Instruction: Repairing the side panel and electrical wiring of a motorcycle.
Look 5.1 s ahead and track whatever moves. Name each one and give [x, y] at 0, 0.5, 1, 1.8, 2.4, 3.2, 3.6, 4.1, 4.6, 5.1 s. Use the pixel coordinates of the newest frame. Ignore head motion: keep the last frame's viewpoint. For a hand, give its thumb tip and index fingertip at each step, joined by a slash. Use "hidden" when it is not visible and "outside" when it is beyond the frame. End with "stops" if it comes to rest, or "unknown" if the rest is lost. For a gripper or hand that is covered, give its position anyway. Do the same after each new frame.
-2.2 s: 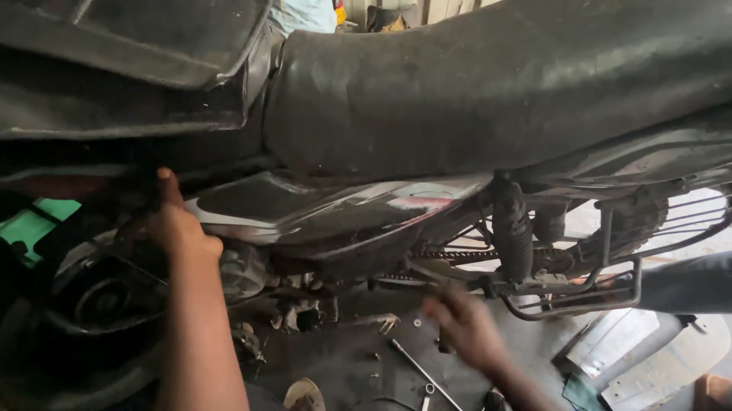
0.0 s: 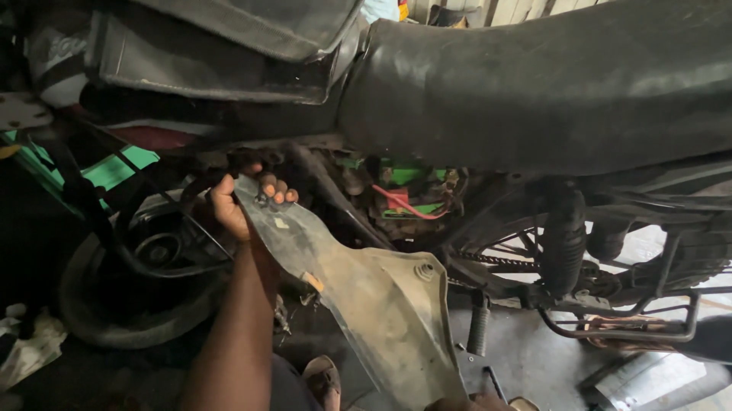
motorcycle side panel: [368, 308] [360, 299] [339, 303] [350, 307] [349, 312] [355, 312] [355, 313] [358, 313] [361, 315] [373, 312]
left hand: [226, 179]/[258, 168] [246, 186]/[286, 163] [251, 190]/[302, 162] [266, 190]/[324, 166] [274, 190]/[329, 169] [291, 190]/[337, 172] [294, 190]/[340, 174] [295, 191]/[340, 174] [295, 192]/[336, 176] [268, 188]/[307, 170]

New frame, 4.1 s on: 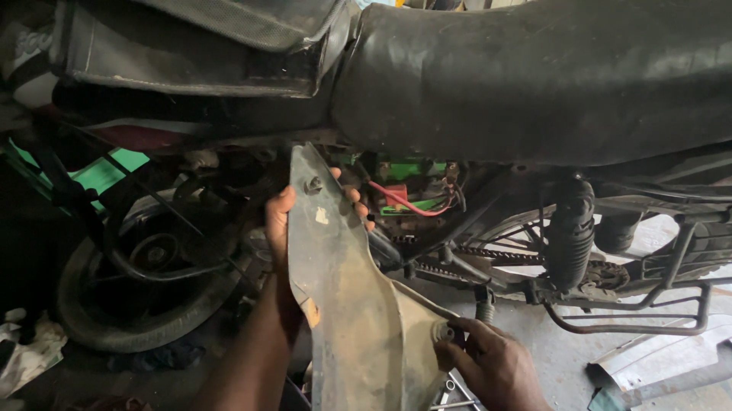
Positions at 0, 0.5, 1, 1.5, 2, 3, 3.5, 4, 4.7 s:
motorcycle side panel: [358, 313] [361, 314] [373, 312] [443, 259] [311, 249] [197, 373] [197, 373] [197, 373] hidden
left hand: [289, 190]/[336, 171] [289, 191]/[331, 174] [261, 188]/[301, 168] [266, 175]/[285, 162] [73, 245]/[101, 205] outside [207, 273]/[212, 265] [316, 208]/[318, 208] [324, 218]/[306, 201]
right hand: [443, 347]/[453, 322] [448, 345]/[459, 317] [460, 360]/[467, 301] [548, 336]/[529, 283] [478, 350]/[473, 318] outside unknown

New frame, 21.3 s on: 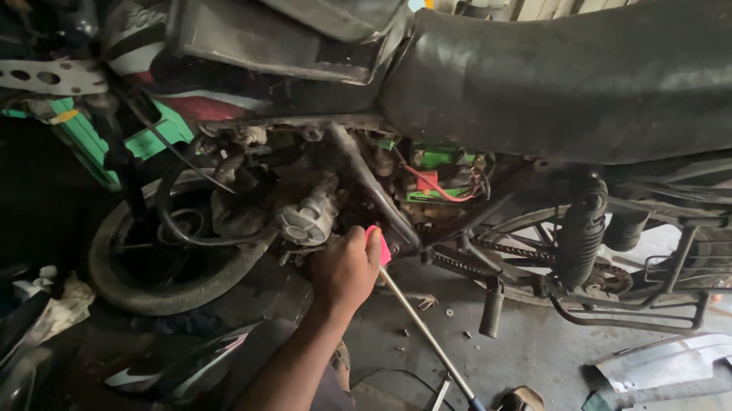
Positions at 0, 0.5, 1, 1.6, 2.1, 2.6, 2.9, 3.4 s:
blue-handled T socket wrench: hidden hidden [426, 350] [481, 322] [495, 314] [511, 305] [522, 298] [533, 292]
pink cloth: [376, 243] [359, 273] [371, 250] [409, 297] hidden hidden hidden hidden
left hand: [378, 230]/[364, 246] [366, 234]/[352, 247] [373, 237]/[356, 251] [417, 277]/[416, 262] unknown

